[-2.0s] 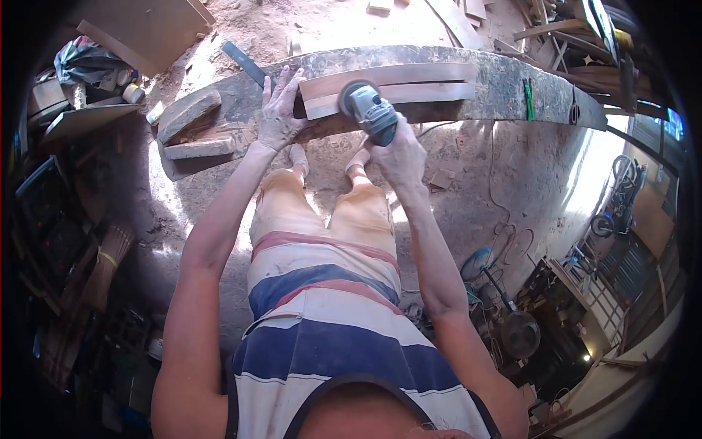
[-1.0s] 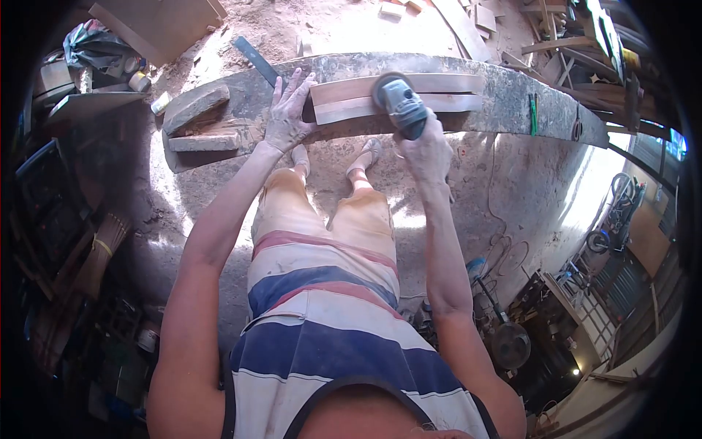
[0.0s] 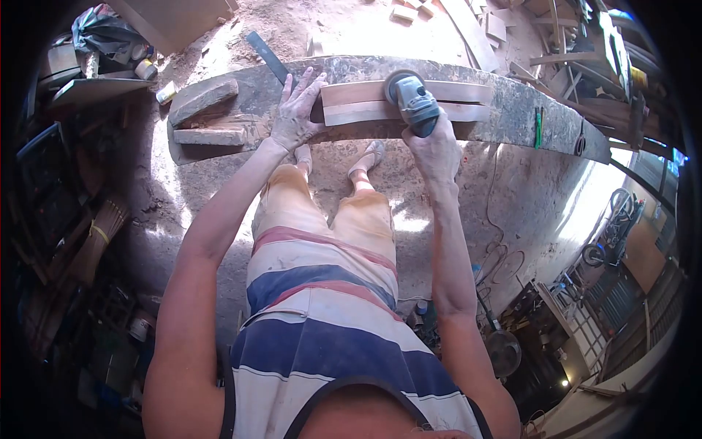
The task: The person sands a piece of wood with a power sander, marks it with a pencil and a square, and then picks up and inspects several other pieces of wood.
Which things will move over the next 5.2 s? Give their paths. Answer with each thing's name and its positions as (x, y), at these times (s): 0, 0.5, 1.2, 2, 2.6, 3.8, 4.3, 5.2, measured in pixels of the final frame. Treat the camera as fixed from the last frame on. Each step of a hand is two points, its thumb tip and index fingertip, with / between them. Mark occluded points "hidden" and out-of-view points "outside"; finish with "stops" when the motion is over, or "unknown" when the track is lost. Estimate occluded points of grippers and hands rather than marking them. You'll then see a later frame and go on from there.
angle grinder with sanding disc: (414, 102) (408, 111) (397, 101) (491, 161) (479, 200) (481, 179) (428, 121) (459, 121)
pair of long wooden boards: (405, 101) (406, 100) (405, 99) (420, 104) (417, 100) stops
left hand: (335, 120)/(324, 79) (335, 121)/(327, 80) (335, 123)/(326, 80) (359, 137)/(349, 74) (396, 123)/(411, 79) (346, 112)/(301, 82) (377, 121)/(386, 76) (400, 118)/(411, 77)
right hand: (409, 130)/(434, 109) (398, 138)/(421, 127) (394, 129)/(417, 108) (472, 178)/(491, 182) (463, 217)/(475, 219) (467, 202)/(485, 197) (429, 150)/(453, 130) (456, 150)/(478, 131)

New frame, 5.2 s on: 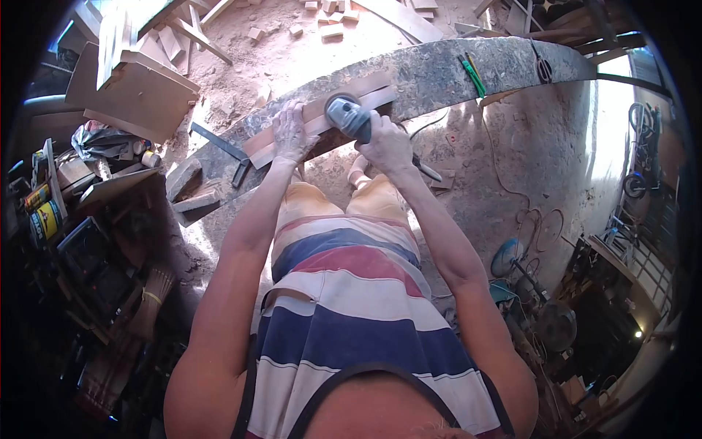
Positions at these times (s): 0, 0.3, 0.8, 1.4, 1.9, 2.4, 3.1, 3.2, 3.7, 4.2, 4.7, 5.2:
angle grinder with sanding disc: (350, 117) (376, 104) (394, 95) (405, 86) (389, 93) (382, 93) (404, 90) (407, 90) (432, 92) (406, 92) (406, 91) (399, 93)
left hand: (317, 136)/(302, 102) (316, 137)/(302, 103) (317, 139)/(303, 104) (316, 139)/(302, 104) (316, 138)/(302, 104) (317, 138)/(302, 104) (317, 138)/(302, 103) (316, 139)/(302, 104) (339, 131)/(324, 88) (338, 125)/(329, 90) stops
right hand: (360, 143)/(374, 116) (382, 129)/(398, 104) (402, 118)/(413, 94) (405, 111)/(424, 87) (389, 118)/(407, 97) (384, 117)/(399, 96) (403, 113)/(423, 95) (404, 114)/(425, 97) (424, 116)/(443, 110) (404, 116)/(425, 98) (404, 115)/(428, 96) (399, 118)/(422, 98)

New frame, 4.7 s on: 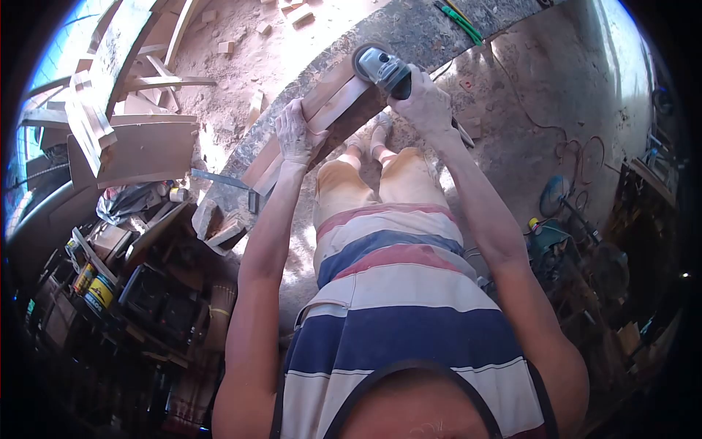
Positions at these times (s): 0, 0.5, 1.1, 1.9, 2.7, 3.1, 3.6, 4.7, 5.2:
angle grinder with sanding disc: (382, 70) (375, 75) (375, 74) (377, 65) (396, 58) (386, 71) (377, 77) (362, 66) (376, 71)
pair of long wooden boards: (309, 119) (306, 119) (305, 119) (300, 127) (300, 128) (299, 128) (298, 128) (298, 128) (303, 123)
right hand: (389, 98)/(409, 67) (385, 103)/(403, 71) (387, 101)/(403, 71) (384, 94)/(399, 61) (397, 89)/(417, 64) (392, 99)/(407, 69) (388, 102)/(401, 70) (371, 93)/(387, 64) (382, 98)/(400, 70)

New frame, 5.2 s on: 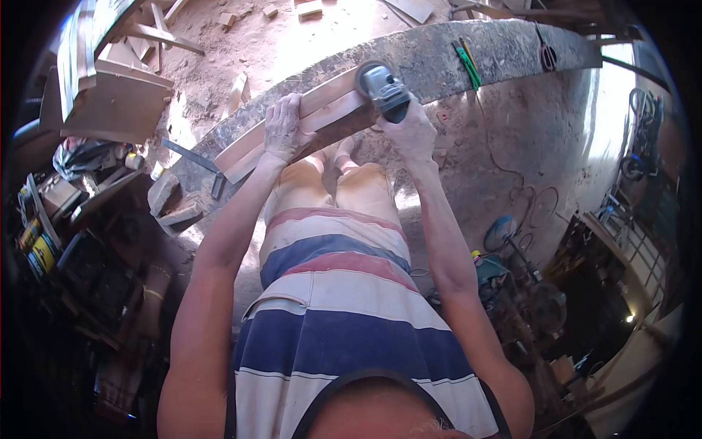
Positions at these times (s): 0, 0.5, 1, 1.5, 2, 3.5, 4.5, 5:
angle grinder with sanding disc: (383, 90) (380, 90) (383, 84) (384, 84) (355, 98) (376, 81) (387, 96) (383, 91)
left hand: (312, 131)/(301, 93) (313, 130)/(301, 93) (314, 131)/(300, 94) (314, 133)/(300, 95) (299, 136)/(282, 103) stops
right hand: (381, 117)/(405, 96) (377, 120)/(401, 96) (381, 113)/(406, 88) (379, 113)/(405, 89) (362, 125)/(377, 94) (380, 109)/(400, 80) (391, 122)/(410, 96) (383, 120)/(403, 94)

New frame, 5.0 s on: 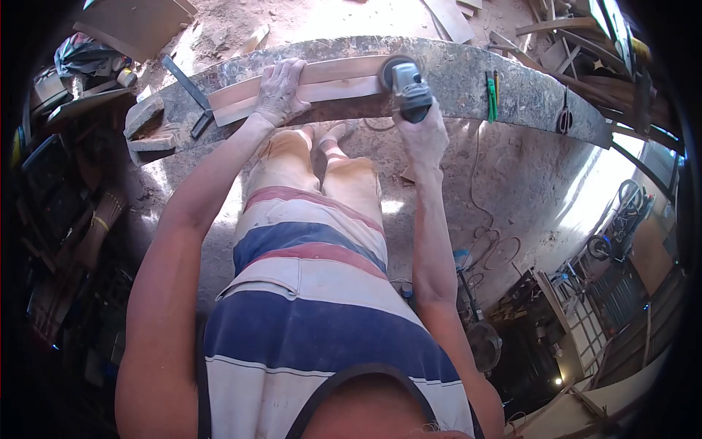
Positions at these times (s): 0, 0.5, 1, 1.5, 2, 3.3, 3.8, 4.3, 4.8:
angle grinder with sanding disc: (408, 88) (409, 86) (405, 82) (397, 88) (406, 90) (406, 106) (398, 103) (375, 88) (341, 99)
left hand: (306, 101)/(304, 62) (309, 98)/(306, 62) (308, 99)/(307, 61) (313, 102)/(307, 64) (314, 102)/(308, 63) (309, 99)/(304, 61) (307, 101)/(304, 62) (280, 108)/(268, 66) (280, 110)/(269, 70)
right hand: (397, 115)/(426, 98) (400, 111)/(430, 96) (394, 111)/(424, 95) (386, 117)/(419, 100) (403, 117)/(432, 100) (394, 130)/(424, 116) (391, 129)/(417, 113) (369, 118)/(396, 96) (345, 132)/(364, 103)

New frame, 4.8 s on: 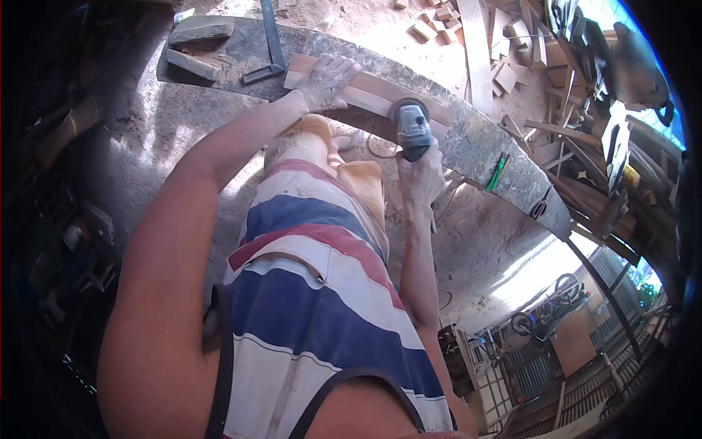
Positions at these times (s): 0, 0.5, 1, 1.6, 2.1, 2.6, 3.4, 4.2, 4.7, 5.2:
angle grinder with sanding disc: (411, 127) (402, 123) (413, 127) (407, 113) (450, 134) (434, 125) (435, 135) (438, 147) (449, 156) (435, 150)
pair of long wooden boards: (370, 93) (370, 93) (370, 93) (373, 93) (372, 93) (377, 95) (384, 99) (382, 96) stops
left hand: (344, 105)/(358, 67) (343, 105)/(358, 67) (342, 104)/(358, 66) (343, 105)/(360, 68) (341, 106)/(361, 67) (373, 114)/(397, 81) stops
right hand: (401, 154)/(428, 140) (393, 148)/(422, 133) (399, 150)/(429, 140) (392, 138)/(424, 128) (432, 149)/(451, 152) (419, 146)/(446, 139) (422, 155)/(444, 152) (425, 164)/(448, 161) (431, 169)/(456, 169) (420, 169)/(446, 162)

